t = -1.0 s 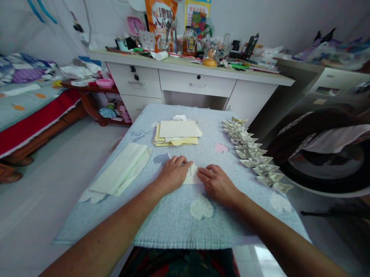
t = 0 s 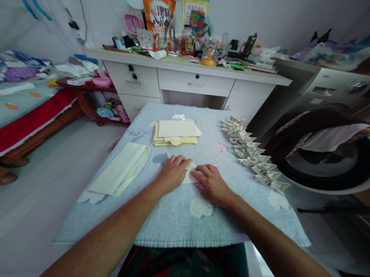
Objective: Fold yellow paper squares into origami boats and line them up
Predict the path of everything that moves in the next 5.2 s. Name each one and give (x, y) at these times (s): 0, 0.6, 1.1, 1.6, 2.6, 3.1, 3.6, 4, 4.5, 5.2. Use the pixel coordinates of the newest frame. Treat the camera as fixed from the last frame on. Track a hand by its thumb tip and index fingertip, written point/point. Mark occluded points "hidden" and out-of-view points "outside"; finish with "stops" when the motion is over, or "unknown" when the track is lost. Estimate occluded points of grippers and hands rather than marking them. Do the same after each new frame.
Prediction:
left hand: (185, 171)/(192, 161) (187, 171)/(192, 168) (189, 181)/(191, 174) (189, 186)/(191, 175) (184, 176)/(187, 177) (184, 173)/(183, 175) (184, 172)/(180, 173) (182, 171)/(179, 173) (186, 174)/(192, 174) (187, 175)/(192, 177)
right hand: (196, 184)/(191, 174) (201, 183)/(199, 181) (192, 188)/(193, 174) (192, 186)/(193, 174) (195, 174)/(192, 177) (196, 172)/(197, 173) (196, 171)/(199, 172) (200, 170)/(203, 172) (204, 171)/(206, 173) (196, 172)/(193, 174)

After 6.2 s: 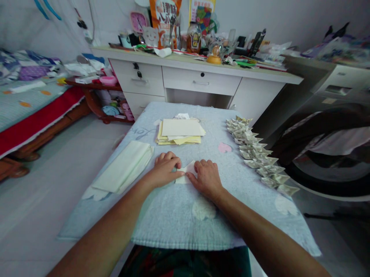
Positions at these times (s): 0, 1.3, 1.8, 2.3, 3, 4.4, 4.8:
pale yellow folded origami paper: (186, 173) (195, 174) (197, 161) (212, 157) (196, 168) (192, 166) (192, 166)
left hand: (182, 173)/(179, 169) (184, 173)/(184, 170) (195, 168)/(197, 160) (193, 168)/(190, 156) (184, 174)/(187, 174) (183, 171)/(182, 174) (183, 169)/(180, 173)
right hand: (188, 173)/(195, 171) (208, 171)/(202, 163) (200, 170)/(198, 158) (214, 161)/(214, 160) (210, 174)/(202, 166) (203, 170)/(202, 171) (205, 169)/(206, 171)

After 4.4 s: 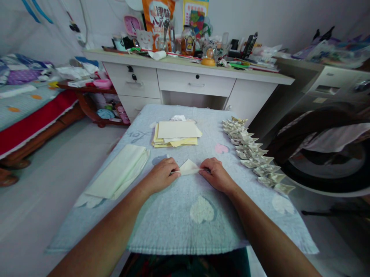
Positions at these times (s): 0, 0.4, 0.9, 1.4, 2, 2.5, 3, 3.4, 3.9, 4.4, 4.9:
left hand: (180, 174)/(179, 176) (180, 171)/(177, 176) (180, 170)/(176, 174) (179, 171)/(172, 174) (178, 171)/(172, 174) (179, 171)/(188, 167) (184, 179)/(192, 175) (185, 180)/(193, 175) (179, 184)/(188, 177) (172, 185)/(179, 179) (170, 185)/(179, 178)
right hand: (200, 171)/(200, 173) (203, 170)/(203, 173) (204, 168)/(206, 171) (204, 168)/(205, 171) (203, 168)/(206, 171) (203, 169)/(206, 171) (204, 168)/(206, 170) (204, 174)/(194, 173) (197, 180)/(190, 177) (182, 193)/(181, 175) (205, 193)/(203, 174)

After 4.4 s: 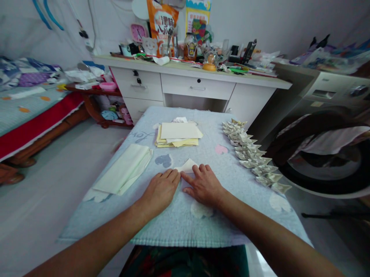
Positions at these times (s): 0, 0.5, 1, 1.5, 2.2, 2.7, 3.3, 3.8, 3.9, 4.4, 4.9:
pale yellow folded origami paper: (188, 167) (190, 167) (191, 167) (194, 167) (189, 157) (194, 161) (190, 162) (191, 163) (191, 163) (193, 163) (196, 164)
left hand: (174, 183)/(180, 177) (172, 183)/(180, 176) (176, 179)/(179, 178) (189, 174)/(192, 169) (181, 156)/(183, 159) (188, 161)/(189, 166) (190, 162)/(191, 165) (192, 166)/(190, 166) (192, 166)/(190, 163) (190, 163)/(189, 158) (193, 175)/(191, 150)
right hand: (183, 191)/(182, 174) (205, 191)/(203, 173) (211, 173)/(209, 169) (202, 162)/(197, 160) (194, 162)/(199, 161) (192, 165)/(192, 167) (194, 161)/(200, 165) (191, 165)/(195, 165) (191, 165)/(195, 165) (194, 163)/(196, 163) (196, 167)/(196, 163)

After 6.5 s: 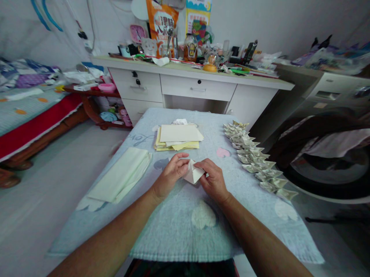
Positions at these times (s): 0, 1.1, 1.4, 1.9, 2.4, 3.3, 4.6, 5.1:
pale yellow folded origami paper: (193, 172) (186, 179) (188, 174) (190, 168) (189, 165) stops
left hand: (187, 165)/(189, 156) (187, 164)/(186, 169) (186, 162)/(185, 156) (187, 166)/(185, 163) (189, 170)/(186, 160) (190, 172)/(190, 170) (190, 173)/(193, 167) (193, 172)/(191, 167)
right hand: (200, 173)/(192, 167) (191, 173)/(194, 176) (194, 169)/(196, 174) (194, 169)/(196, 164) (194, 170)/(194, 158) (196, 176)/(190, 174) (195, 174)/(190, 169) (191, 173)/(195, 159)

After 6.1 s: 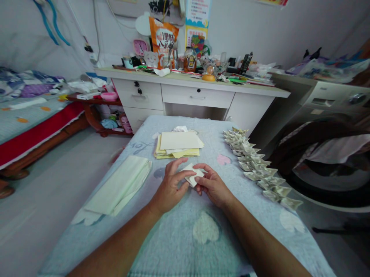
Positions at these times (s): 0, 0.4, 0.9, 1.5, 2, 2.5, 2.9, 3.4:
pale yellow folded origami paper: (193, 175) (191, 174) (189, 184) (187, 187) (187, 188) (187, 189) (187, 187) (187, 186)
left hand: (186, 181)/(196, 174) (187, 174)/(190, 173) (190, 177)/(191, 175) (189, 178)/(191, 175) (190, 177)/(189, 178) (189, 181)/(189, 181) (189, 179)/(188, 180) (189, 175)/(191, 179)
right hand: (196, 178)/(195, 168) (197, 177)/(196, 170) (194, 179)/(195, 181) (190, 184)/(192, 182) (192, 180)/(193, 183) (192, 181)/(192, 184) (193, 182)/(194, 180) (191, 181)/(195, 184)

